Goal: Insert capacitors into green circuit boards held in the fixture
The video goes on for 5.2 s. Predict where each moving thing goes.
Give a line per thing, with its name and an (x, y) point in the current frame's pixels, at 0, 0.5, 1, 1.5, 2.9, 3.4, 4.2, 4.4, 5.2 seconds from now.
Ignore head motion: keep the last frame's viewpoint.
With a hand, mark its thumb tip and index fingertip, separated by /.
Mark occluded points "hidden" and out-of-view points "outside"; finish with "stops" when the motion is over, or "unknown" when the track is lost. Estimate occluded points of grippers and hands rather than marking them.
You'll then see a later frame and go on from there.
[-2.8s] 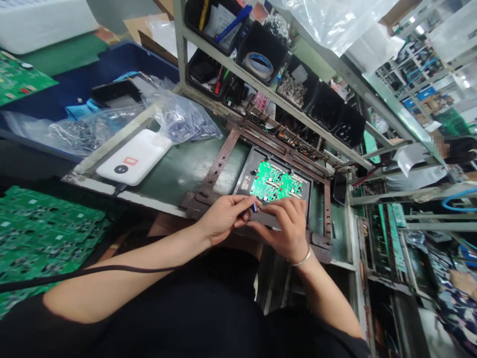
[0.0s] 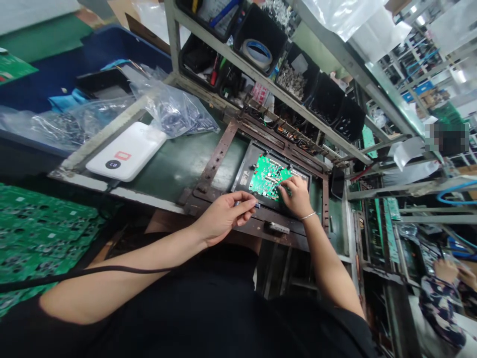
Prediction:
handful of small blue capacitors: (246, 206) (245, 206) (250, 212) (257, 213) (253, 219) (255, 220) (262, 218) (263, 217) (256, 214)
small blue capacitor: (258, 205) (258, 205) (271, 216) (302, 197) (302, 197) (302, 197) hidden hidden hidden
small blue capacitor: hidden hidden hidden hidden hidden hidden (266, 214) (272, 215) (305, 178)
left hand: (261, 202)/(255, 204) (261, 202)/(257, 203) (271, 217)/(267, 214) (272, 216)/(270, 216) (262, 213)/(266, 212) (264, 214)/(268, 213) (271, 200)/(280, 206) (276, 210)/(271, 218) (266, 205)/(267, 205)
right hand: (279, 187)/(280, 187) (278, 186)/(278, 186) (271, 222)/(272, 219) (306, 197)/(305, 201) (304, 197)/(303, 200) (301, 197)/(302, 201) (268, 219)/(267, 216) (278, 220)/(277, 216) (307, 178)/(306, 180)

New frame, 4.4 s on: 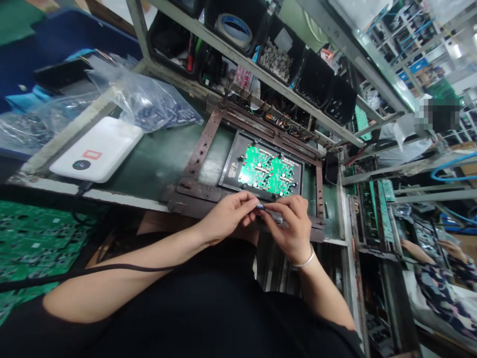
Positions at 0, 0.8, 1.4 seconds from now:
handful of small blue capacitors: (250, 210) (243, 207) (239, 205)
small blue capacitor: (260, 207) (297, 167) (296, 167)
left hand: (263, 201)/(259, 209) (252, 197)/(255, 196) (248, 195)/(252, 195)
right hand: (266, 211)/(265, 207) (299, 167)/(298, 168) (296, 168)/(295, 169)

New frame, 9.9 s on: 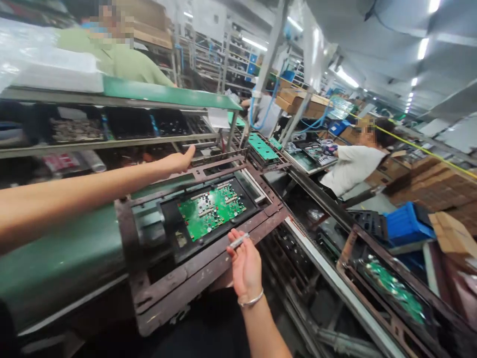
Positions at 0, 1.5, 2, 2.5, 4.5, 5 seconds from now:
brown metal fixture with populated green circuit board: (209, 217) (306, 204) (304, 202) (302, 200) (306, 199) (306, 199)
brown metal fixture with empty black tray: hidden hidden hidden hidden (279, 230) (286, 240)
left hand: (197, 146)/(191, 170) (300, 183)/(305, 190) (305, 186)/(312, 189) (311, 190)/(313, 191) unknown
right hand: (245, 236)/(241, 232) (323, 187)/(322, 190) (316, 184)/(317, 188) (315, 182)/(315, 186) (283, 241)/(286, 241) (292, 250)/(294, 256)

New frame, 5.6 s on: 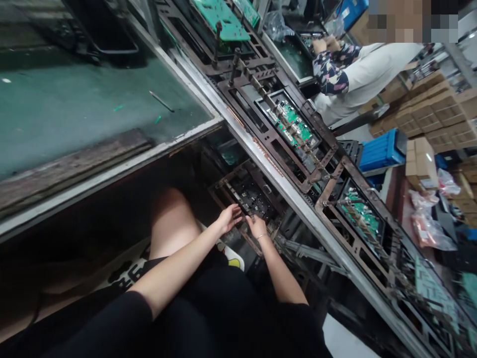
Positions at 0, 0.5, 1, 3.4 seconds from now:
brown metal fixture with empty black tray: (249, 200) (247, 204) (242, 206) (244, 225)
left hand: (238, 204)/(239, 206) (227, 204)/(229, 209) (217, 202)/(222, 206) unknown

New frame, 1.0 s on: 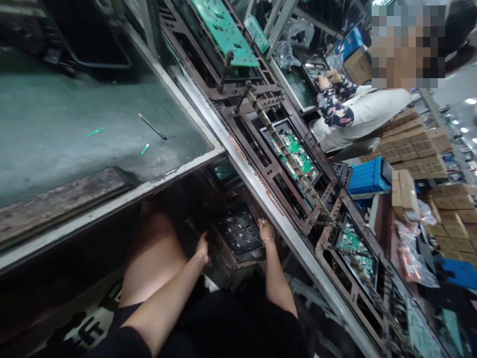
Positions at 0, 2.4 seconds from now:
brown metal fixture with empty black tray: (236, 235) (244, 290)
right hand: (260, 217)/(260, 222) (280, 282)/(276, 295)

